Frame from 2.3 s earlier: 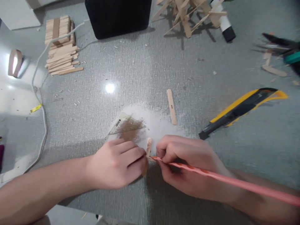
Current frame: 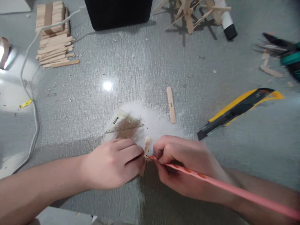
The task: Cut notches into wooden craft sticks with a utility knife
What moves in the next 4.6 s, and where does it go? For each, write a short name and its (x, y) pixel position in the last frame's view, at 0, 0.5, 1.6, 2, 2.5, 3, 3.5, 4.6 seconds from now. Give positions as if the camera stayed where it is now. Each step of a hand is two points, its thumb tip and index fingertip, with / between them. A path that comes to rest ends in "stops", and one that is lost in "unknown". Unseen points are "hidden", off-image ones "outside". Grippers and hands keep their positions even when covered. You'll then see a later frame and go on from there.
pink pencil: (218, 184) (219, 185) (219, 184) (220, 185) (219, 181) (218, 184) (219, 182) (202, 190)
right hand: (161, 163)/(169, 169) (161, 163)/(169, 171) (161, 162)/(168, 169) (160, 162)/(167, 168) (162, 160)/(172, 168) (162, 161)/(173, 169) (163, 160)/(174, 169) (164, 166)/(170, 179)

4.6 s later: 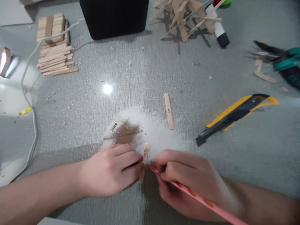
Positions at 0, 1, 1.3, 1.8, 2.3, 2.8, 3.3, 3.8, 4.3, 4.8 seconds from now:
pink pencil: (202, 200) (198, 206) (197, 205) (200, 206) (200, 203) (202, 203) (204, 203) (215, 207) (236, 215) (181, 213)
slotted wooden craft stick: hidden hidden hidden hidden hidden hidden hidden (147, 167) (149, 172) (147, 177)
left hand: (141, 169)/(141, 172) (141, 169)/(138, 173) (141, 168)/(139, 173) (142, 167)/(141, 174) (142, 166)/(142, 173) (142, 169)/(137, 174) (142, 169)/(138, 174) (141, 171)/(143, 171) (142, 179)/(145, 180) (143, 180)/(144, 180)
right hand: (163, 173)/(170, 188) (159, 175)/(166, 191) (158, 177)/(168, 191) (159, 174)/(173, 192) (158, 172)/(166, 188) (160, 172)/(171, 190) (161, 171)/(173, 189) (164, 176)/(172, 191) (185, 175)/(177, 184) (161, 176)/(160, 180)

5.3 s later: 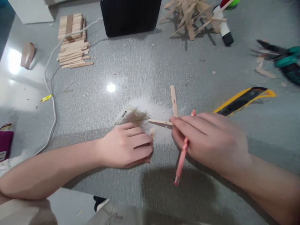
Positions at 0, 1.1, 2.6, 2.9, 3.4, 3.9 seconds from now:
pink pencil: (185, 149) (178, 162) (179, 142) (181, 144) (180, 147) (181, 151)
pencil-marked wooden craft stick: (151, 141) (150, 136) (150, 136) (150, 136) (151, 130) (148, 132)
clear plastic triangle ruler: (131, 116) (136, 120) (145, 149) (142, 149) (142, 147) (141, 145)
left hand: (151, 157)/(150, 149) (132, 123)/(133, 114) (142, 154)/(144, 152) (147, 151)/(141, 149) (147, 146)/(149, 141) (145, 142)/(142, 137)
right hand: (176, 126)/(172, 122) (162, 144)/(153, 139) (172, 124)/(172, 128) (175, 125)/(174, 131) (176, 128)/(177, 135) (171, 133)/(169, 136)

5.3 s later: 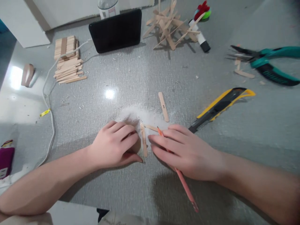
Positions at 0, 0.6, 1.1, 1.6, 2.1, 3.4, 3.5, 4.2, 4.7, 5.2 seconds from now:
pink pencil: (177, 169) (175, 172) (175, 173) (176, 173) (173, 151) (182, 169) (179, 170) (177, 169) stops
clear plastic triangle ruler: (137, 150) (136, 149) (138, 151) (139, 152) (139, 152) (141, 143) (140, 140) (141, 152) (140, 151) (139, 155)
left hand: (144, 161)/(136, 139) (141, 162)/(132, 136) (139, 154)/(137, 142) (140, 148)/(142, 141) (140, 148)/(143, 140) (138, 145)/(131, 147) (137, 146)/(130, 149) (138, 150)/(142, 153) (141, 154)/(146, 148) (138, 151)/(144, 145)
right hand: (160, 148)/(154, 148) (155, 155)/(150, 153) (155, 155)/(147, 152) (155, 154)/(149, 153) (165, 132)/(161, 133) (162, 147)/(153, 146) (160, 150)/(151, 148) (160, 148)/(149, 148) (159, 147)/(150, 148) (159, 147)/(148, 147)

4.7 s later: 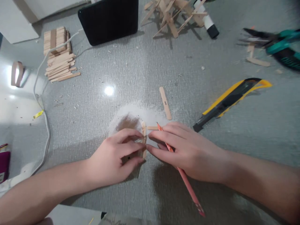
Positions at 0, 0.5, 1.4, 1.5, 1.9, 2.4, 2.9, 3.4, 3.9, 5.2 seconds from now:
pink pencil: (180, 170) (179, 169) (178, 165) (178, 165) (177, 164) (177, 164) (178, 164) (178, 164) (182, 163) (198, 153)
clear plastic triangle ruler: (140, 153) (139, 157) (142, 158) (142, 158) (142, 159) (143, 159) (143, 158) (142, 160) stops
left hand: (141, 156)/(146, 149) (138, 153)/(144, 145) (145, 162)/(144, 148) (145, 161)/(144, 148) (145, 162)/(143, 148) (145, 159)/(143, 147) (146, 160)/(144, 147) (150, 167)/(144, 147) (151, 173)/(142, 148) (150, 173)/(143, 146)
right hand: (161, 148)/(151, 149) (160, 148)/(148, 148) (160, 148)/(148, 146) (160, 149)/(150, 148) (158, 149)/(151, 149) (158, 151)/(151, 150) (158, 150)/(152, 150) (159, 151)/(153, 150) (164, 151)/(152, 150) (165, 143)/(167, 150)

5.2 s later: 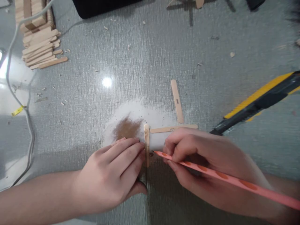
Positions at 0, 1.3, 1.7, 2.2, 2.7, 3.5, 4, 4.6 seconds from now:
pink pencil: (225, 178) (221, 183) (189, 182) (177, 172) (178, 172) (178, 174) (231, 185) (230, 181)
right hand: (174, 155)/(177, 167) (168, 154)/(175, 166) (171, 156)/(153, 146) (159, 150)/(147, 137) (159, 150)/(147, 138) (157, 153)/(145, 139) (191, 163)/(166, 151) (168, 154)/(176, 166)

